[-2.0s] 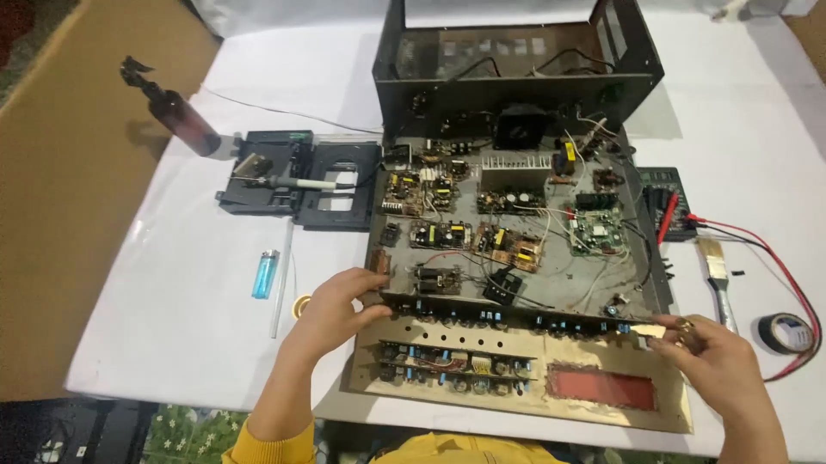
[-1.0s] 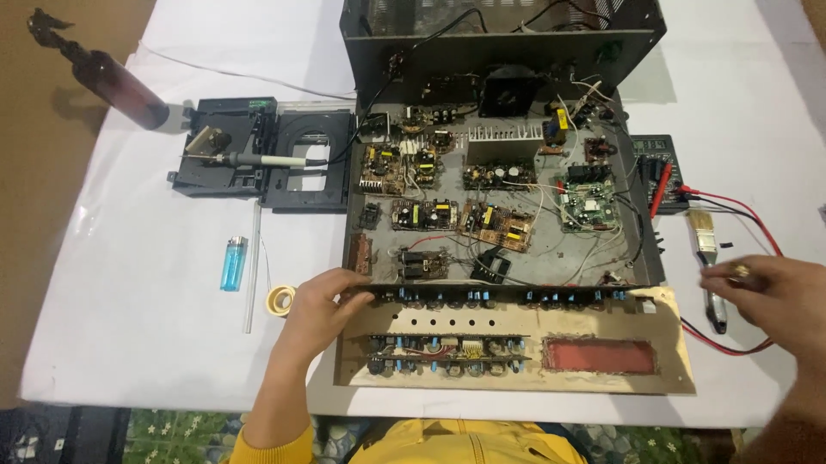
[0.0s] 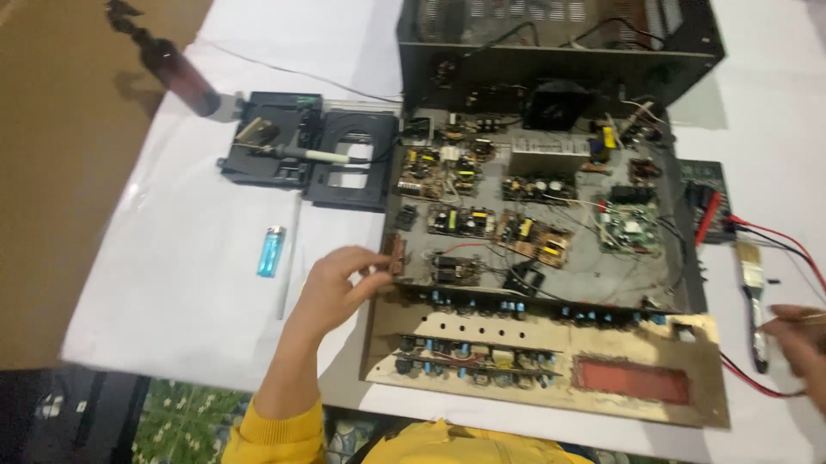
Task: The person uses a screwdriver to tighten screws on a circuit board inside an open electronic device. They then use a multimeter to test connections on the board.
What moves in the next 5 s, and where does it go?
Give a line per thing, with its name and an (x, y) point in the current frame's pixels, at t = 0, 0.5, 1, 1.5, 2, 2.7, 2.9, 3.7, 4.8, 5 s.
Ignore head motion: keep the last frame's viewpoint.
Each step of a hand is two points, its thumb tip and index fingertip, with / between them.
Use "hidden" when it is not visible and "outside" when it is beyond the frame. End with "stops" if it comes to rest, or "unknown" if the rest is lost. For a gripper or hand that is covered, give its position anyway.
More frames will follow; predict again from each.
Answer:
screwdriver with clear handle and gold cap: (790, 322) (568, 171) (477, 177) (468, 197) (490, 167) (486, 157) (460, 163) (482, 169) (465, 188) (473, 176)
left hand: (389, 275)/(388, 261) (427, 233)/(431, 207) (430, 227)/(428, 213) (427, 215)/(430, 213) (419, 228)/(413, 210) (410, 216)/(411, 190) (409, 207)/(413, 194) (432, 235)/(440, 202) (436, 211)/(430, 219) (437, 215)/(434, 219)
right hand: (771, 326)/(765, 318) (541, 170)/(537, 179) (458, 188)/(468, 178) (458, 211)/(448, 202) (480, 167)/(478, 166) (474, 167)/(477, 150) (470, 168)/(471, 151) (475, 174)/(476, 162) (460, 198)/(450, 176) (470, 183)/(460, 154)

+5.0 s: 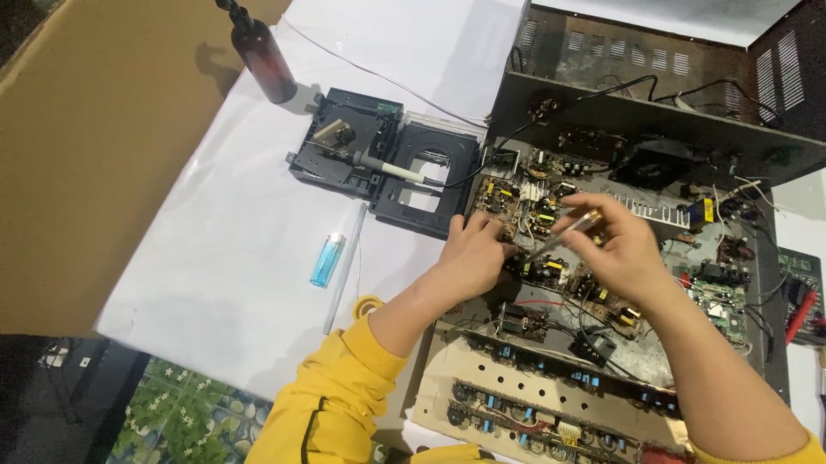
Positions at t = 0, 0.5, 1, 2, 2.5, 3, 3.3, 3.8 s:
screwdriver with clear handle and gold cap: (568, 232) (577, 252) (579, 273) (598, 268) (587, 269) (582, 272) (618, 264) (596, 273)
left hand: (506, 256)/(501, 259) (501, 260)/(502, 258) (497, 272)/(510, 251) stops
right hand: (563, 239)/(557, 206) (571, 261)/(564, 245) (585, 283)/(578, 269) (601, 273)/(601, 253) (588, 275)/(592, 258) (587, 281)/(590, 252) (617, 261)/(621, 250) (588, 276)/(586, 261)

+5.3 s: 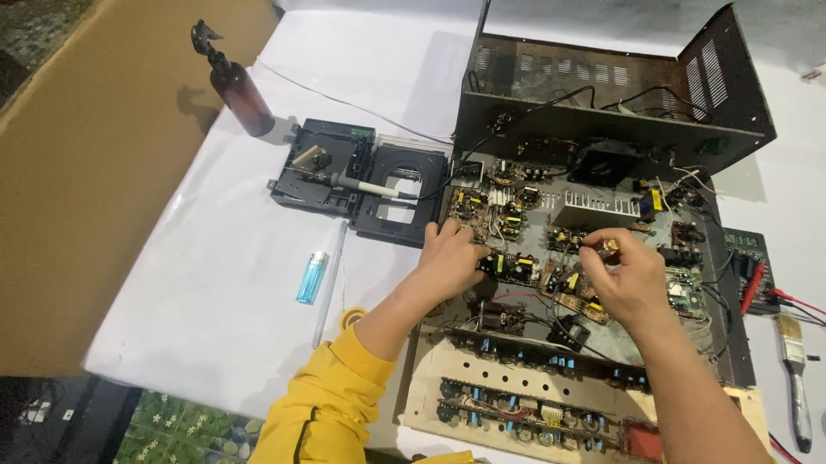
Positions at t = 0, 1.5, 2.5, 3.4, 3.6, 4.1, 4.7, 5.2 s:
screwdriver with clear handle and gold cap: (596, 254) (789, 340) (785, 342) (670, 291) (638, 278) (648, 265) (703, 258) (676, 254)
left hand: (480, 274)/(483, 255) (579, 302)/(568, 284) (575, 285)/(564, 283) (539, 262)/(537, 266) (539, 274)/(546, 264) (545, 271)/(545, 264) (540, 265)/(542, 263) (538, 264)/(540, 264)
right hand: (587, 250)/(587, 242) (775, 343)/(775, 324) (766, 333)/(758, 326) (654, 298)/(641, 284) (637, 285)/(628, 273) (645, 259)/(644, 254) (717, 247)/(715, 244) (675, 251)/(670, 245)

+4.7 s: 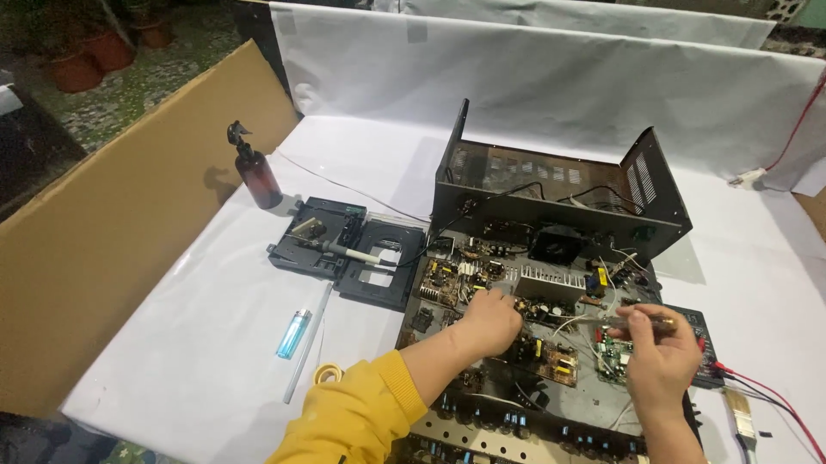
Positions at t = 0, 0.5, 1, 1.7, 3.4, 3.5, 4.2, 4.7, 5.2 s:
screwdriver with clear handle and gold cap: (627, 322) (609, 320) (605, 322) (605, 324) (597, 331) (597, 331) (580, 338) stops
left hand: (501, 330)/(504, 329) (499, 330)/(502, 331) (501, 329)/(506, 330) (499, 328)/(527, 317) (512, 349)/(537, 336) (510, 346)/(539, 336) (529, 371)/(512, 358) (515, 362)/(518, 344) (511, 336)/(522, 326)
right hand: (637, 312)/(635, 310) (607, 316)/(603, 312) (601, 318)/(599, 314) (596, 320)/(596, 314) (586, 323)/(589, 320) (586, 323)/(588, 320) (572, 334)/(572, 332) stops

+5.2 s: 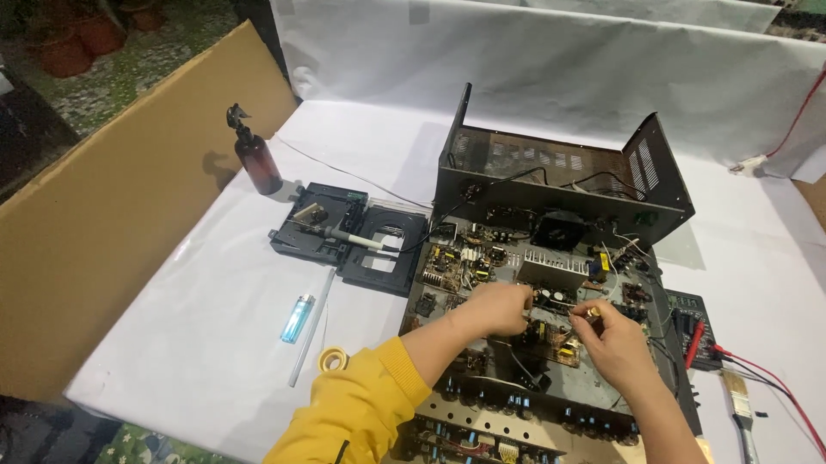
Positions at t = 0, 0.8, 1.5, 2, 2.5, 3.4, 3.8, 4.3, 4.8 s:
left hand: (516, 320)/(526, 310) (508, 323)/(522, 316) (514, 334)/(516, 322) stops
right hand: (575, 318)/(573, 316) (574, 318)/(572, 316) (574, 321)/(572, 318) (573, 320)/(574, 318) (588, 312)/(592, 310) (586, 313)/(588, 311) stops

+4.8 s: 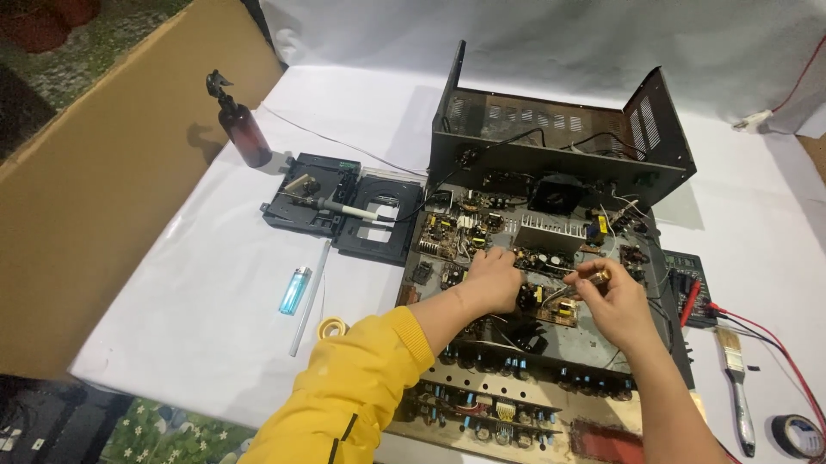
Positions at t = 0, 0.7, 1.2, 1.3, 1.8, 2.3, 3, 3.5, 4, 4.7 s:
screwdriver with clear handle and gold cap: (581, 285) (647, 283) (650, 267) (675, 276) (660, 266) (675, 274) (692, 283) (705, 292) (715, 282) (720, 295)
left hand: (511, 293)/(508, 289) (511, 303)/(512, 290) (526, 321)/(513, 285) (526, 321)/(512, 285) (521, 312)/(516, 285) (521, 314)/(507, 286) (521, 313)/(508, 285) (528, 320)/(512, 290) stops
right hand: (580, 283)/(578, 272) (660, 264)/(661, 260) (646, 269)/(646, 266) (672, 269)/(670, 268) (638, 268)/(627, 258) (584, 285)/(594, 277) (616, 290)/(606, 283) (644, 300)/(614, 285) (655, 309)/(619, 295) (662, 308)/(623, 298)

